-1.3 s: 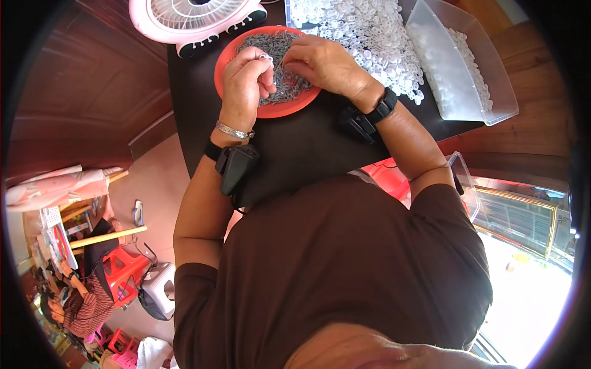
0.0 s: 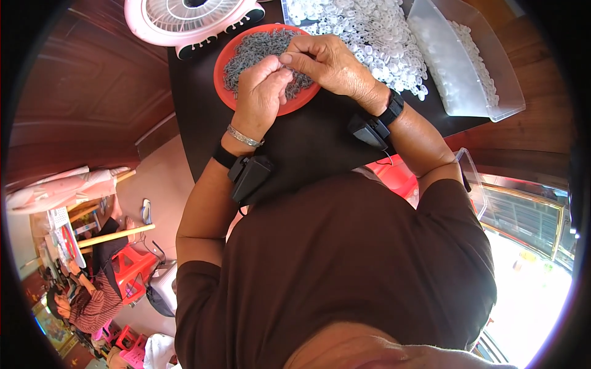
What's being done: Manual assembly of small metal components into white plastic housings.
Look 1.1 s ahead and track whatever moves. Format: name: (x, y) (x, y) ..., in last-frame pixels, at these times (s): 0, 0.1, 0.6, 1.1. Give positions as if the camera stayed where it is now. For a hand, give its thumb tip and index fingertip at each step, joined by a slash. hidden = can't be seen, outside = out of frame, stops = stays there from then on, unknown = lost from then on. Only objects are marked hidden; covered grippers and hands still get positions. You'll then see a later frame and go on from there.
right hand: (286, 59)/(292, 65) (285, 61)/(294, 66) (331, 22)/(335, 24) (331, 55)/(332, 51)

